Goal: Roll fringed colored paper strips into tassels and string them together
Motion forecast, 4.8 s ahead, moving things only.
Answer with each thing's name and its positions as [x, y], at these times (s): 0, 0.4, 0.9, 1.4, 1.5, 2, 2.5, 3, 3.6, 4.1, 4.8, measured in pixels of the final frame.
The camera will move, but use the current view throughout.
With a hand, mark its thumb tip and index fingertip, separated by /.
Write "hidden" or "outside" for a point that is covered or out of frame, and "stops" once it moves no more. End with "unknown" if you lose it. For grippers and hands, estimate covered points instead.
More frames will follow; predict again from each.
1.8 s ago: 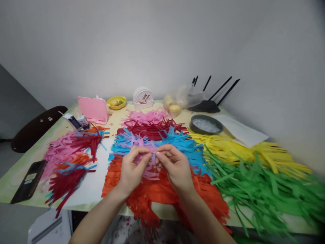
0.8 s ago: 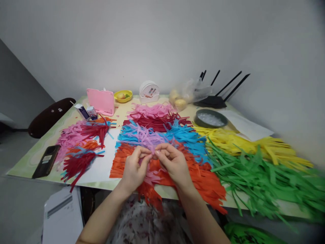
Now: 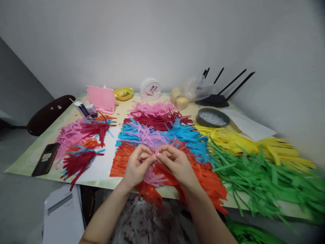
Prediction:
pink paper tassel: [152, 172] [146, 175] [130, 171] [83, 129] [87, 129] [95, 127] stops
pink fringed paper sheet: [151, 137] [151, 137] [151, 137] [151, 137] [151, 137] [151, 137] [157, 131] [155, 135] [164, 137] [163, 140] [160, 145]
left hand: [157, 155]/[151, 156] [155, 156]/[153, 157] [135, 156]/[136, 160] [102, 120]/[101, 120] [110, 124]/[109, 121] [120, 124]/[120, 125] [153, 133]/[153, 131] [149, 128]/[146, 130] [144, 132]/[152, 126] [145, 136]/[145, 140] [152, 142]/[152, 142]
right hand: [156, 153]/[156, 154] [152, 152]/[155, 157] [143, 152]/[144, 156] [169, 148]/[170, 147] [174, 145]/[173, 144] [166, 148]/[163, 146] [163, 137]/[161, 133] [164, 133]/[164, 131] [180, 132]/[174, 131] [191, 140]/[183, 150] [168, 146]/[170, 150]

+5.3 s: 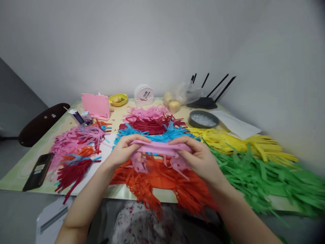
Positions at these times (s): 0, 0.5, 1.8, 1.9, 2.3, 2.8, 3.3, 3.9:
pink fringed paper sheet: [158, 148] [159, 147] [158, 151] [159, 150] [159, 153] [159, 152] [166, 170] [159, 164]
left hand: [145, 144]/[149, 144] [147, 149]/[146, 151] [149, 151]/[146, 151] [148, 152]/[149, 150] [147, 152]/[150, 151] [147, 155]/[151, 159] [160, 170]/[165, 171] [150, 160]/[158, 158]
right hand: [175, 147]/[170, 146] [174, 147]/[173, 151] [171, 152]/[167, 149] [171, 151]/[166, 148] [170, 153]/[167, 152] [171, 153]/[171, 156] [178, 174]/[167, 180] [156, 160]/[156, 165]

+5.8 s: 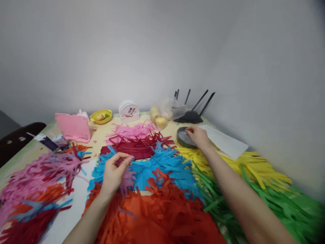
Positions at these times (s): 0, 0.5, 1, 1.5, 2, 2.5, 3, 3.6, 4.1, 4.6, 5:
pink fringed paper sheet: [127, 175] [118, 204] outside outside outside outside outside outside [11, 234] hidden hidden
left hand: [132, 158]/[132, 159] [126, 195]/[127, 196] [109, 242]/[115, 243] outside [117, 238]/[119, 237] [121, 241]/[120, 240] [114, 239]/[115, 235] outside [54, 213]/[58, 215] [164, 202]/[159, 192] [233, 181]/[236, 176]
right hand: [183, 133]/[182, 133] [128, 197]/[126, 196] [113, 242]/[113, 239] outside/[116, 239] [118, 237]/[121, 233] [120, 242]/[123, 236] [123, 226]/[125, 231] outside/[97, 234] [151, 241]/[147, 230] [270, 186]/[260, 182] [240, 175]/[239, 169]

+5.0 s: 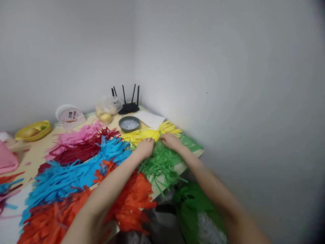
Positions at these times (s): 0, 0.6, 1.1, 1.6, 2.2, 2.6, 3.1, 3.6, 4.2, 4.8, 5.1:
left hand: [152, 148]/[155, 143] [151, 146]/[152, 143] [156, 153]/[155, 153] [157, 144]/[158, 143] [152, 143]/[150, 140] [152, 140]/[150, 138] [152, 139]/[150, 137] [151, 137]/[149, 134] [152, 140]/[150, 137] unknown
right hand: [159, 142]/[159, 138] [161, 138]/[161, 135] [165, 135]/[163, 134] [162, 141]/[162, 137] [157, 140]/[157, 136] stops

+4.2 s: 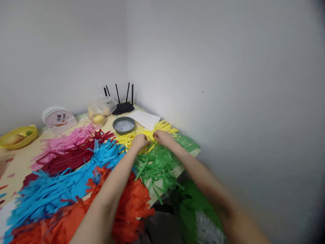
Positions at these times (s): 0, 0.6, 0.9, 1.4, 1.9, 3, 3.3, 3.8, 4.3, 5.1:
yellow fringed paper sheet: [150, 137] [149, 136] [149, 136] [148, 135] [148, 135] [137, 129] [142, 125] [142, 123] [143, 110] [48, 198]
right hand: [153, 139]/[153, 135] [153, 140]/[153, 136] [153, 140]/[153, 137] [153, 140]/[152, 136] [153, 139]/[153, 135] [147, 137]/[148, 132] [147, 123]/[149, 117] [145, 106]/[142, 107] [143, 97]/[146, 101] [59, 200]/[64, 203]

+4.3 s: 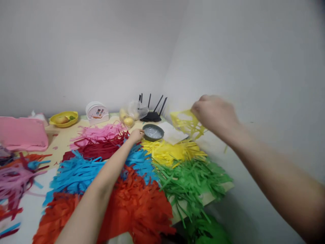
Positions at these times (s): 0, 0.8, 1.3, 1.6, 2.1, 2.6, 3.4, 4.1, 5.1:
yellow fringed paper sheet: [188, 122] [90, 174] [101, 182] [114, 161] [125, 125] [100, 189] [90, 194] [97, 207] [87, 215]
yellow fringed paper sheet: hidden hidden hidden [100, 180] [95, 201] [75, 232] stops
left hand: [146, 134]/[144, 132] [94, 187]/[95, 184] [89, 190]/[86, 190] [83, 197]/[86, 190] [84, 199]/[85, 185] [88, 194]/[102, 185] [60, 206]/[78, 185] [82, 202]/[76, 211] [74, 206]/[62, 221]
right hand: [193, 110]/[194, 114] [96, 179]/[100, 183] [100, 172]/[111, 172] [129, 137]/[133, 139] [127, 128]/[125, 125] [102, 186]/[98, 182] [121, 187]/[102, 195] [114, 201]/[106, 194] unknown

